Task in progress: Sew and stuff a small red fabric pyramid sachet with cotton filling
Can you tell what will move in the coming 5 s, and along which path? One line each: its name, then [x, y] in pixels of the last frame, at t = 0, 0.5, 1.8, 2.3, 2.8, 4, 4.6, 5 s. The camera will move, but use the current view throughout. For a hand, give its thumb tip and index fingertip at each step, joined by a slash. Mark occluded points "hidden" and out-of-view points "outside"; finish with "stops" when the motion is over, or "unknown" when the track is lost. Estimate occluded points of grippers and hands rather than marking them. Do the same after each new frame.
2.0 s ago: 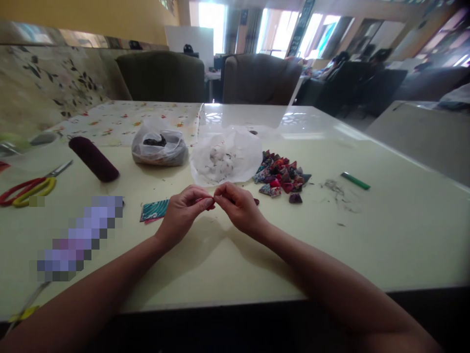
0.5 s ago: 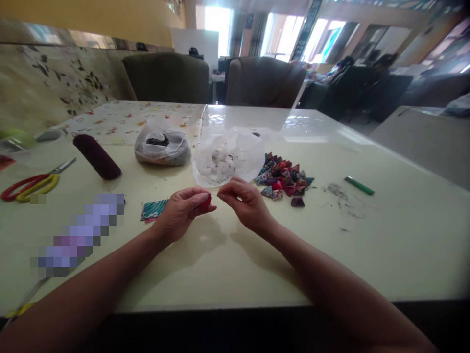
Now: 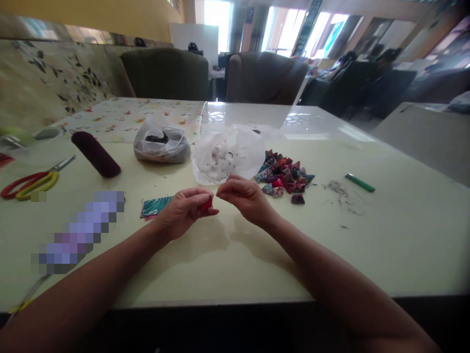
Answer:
small red fabric sachet: [206, 204] [207, 208] [205, 201] [186, 182] [182, 178] [195, 187] [202, 193] [214, 206]
sewing needle with thread: [216, 194] [215, 198] [211, 201] [347, 140] [392, 148] [214, 248] [224, 195] [220, 204]
left hand: [211, 196]/[211, 198] [213, 199]/[213, 202] [212, 196]/[208, 198] [190, 176]/[187, 178] [184, 171]/[183, 174] [198, 184]/[197, 185] [204, 191]/[202, 192] [218, 207]/[217, 207]
right hand: [218, 193]/[217, 198] [217, 196]/[216, 201] [214, 200]/[216, 208] [378, 128]/[375, 134] [428, 135]/[407, 142] [223, 261]/[226, 262] [224, 195]/[228, 201] [222, 203]/[220, 205]

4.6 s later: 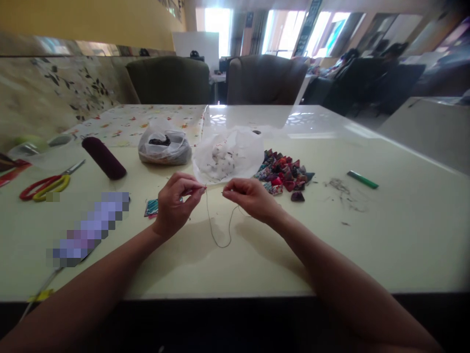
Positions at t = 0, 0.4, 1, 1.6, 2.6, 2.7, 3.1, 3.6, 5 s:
small red fabric sachet: [201, 190] [212, 203] [214, 202] [215, 204] [211, 199] stops
left hand: [203, 189]/[201, 189] [216, 204]/[215, 204] [216, 205]/[215, 203] [215, 206]/[214, 206] [213, 195]/[210, 197] stops
right hand: [222, 193]/[226, 198] [219, 199]/[218, 201] [221, 192]/[221, 196] [216, 200]/[221, 204] [225, 187]/[227, 192] [225, 189]/[230, 197] [222, 193]/[223, 201] stops

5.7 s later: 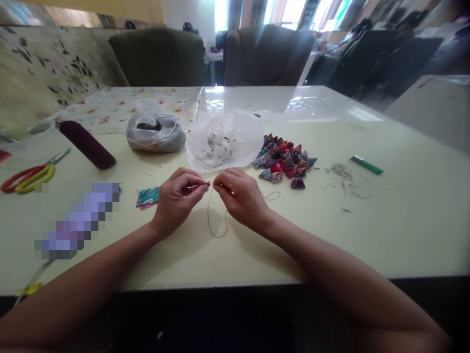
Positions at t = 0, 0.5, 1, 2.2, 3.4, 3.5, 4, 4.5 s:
small red fabric sachet: [206, 185] [206, 189] [206, 189] [205, 189] [210, 192] [212, 192] [215, 195] [207, 191]
left hand: [208, 185]/[205, 187] [208, 185]/[204, 186] [208, 185]/[205, 186] [208, 184]/[204, 186] [208, 194]/[212, 194] [209, 195]/[213, 196] [212, 199]/[217, 199] [211, 191]/[210, 190]
right hand: [217, 184]/[218, 193] [219, 181]/[217, 190] [218, 181]/[216, 186] [219, 182]/[221, 189] [215, 187]/[219, 189] [215, 186]/[219, 189] [210, 190]/[216, 188] [214, 186]/[212, 192]

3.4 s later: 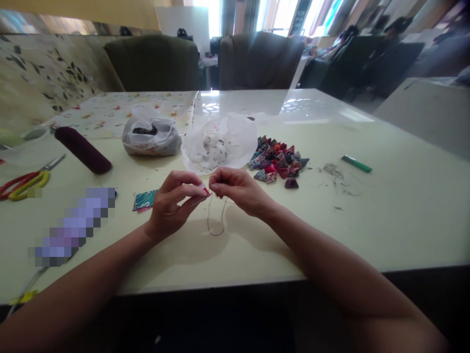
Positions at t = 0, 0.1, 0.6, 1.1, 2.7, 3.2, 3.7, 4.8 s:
small red fabric sachet: [206, 193] [207, 193] [210, 196] [203, 193] [182, 174] [180, 173] [192, 182] [204, 193]
sewing needle with thread: [210, 189] [210, 188] [210, 188] [206, 188] hidden hidden [327, 185] [210, 188]
left hand: [203, 195]/[207, 196] [204, 197]/[208, 197] [207, 200]/[212, 200] [207, 192]/[206, 191] [183, 172]/[182, 174] [181, 169]/[179, 172] [192, 177]/[192, 178] [207, 190]/[205, 190]

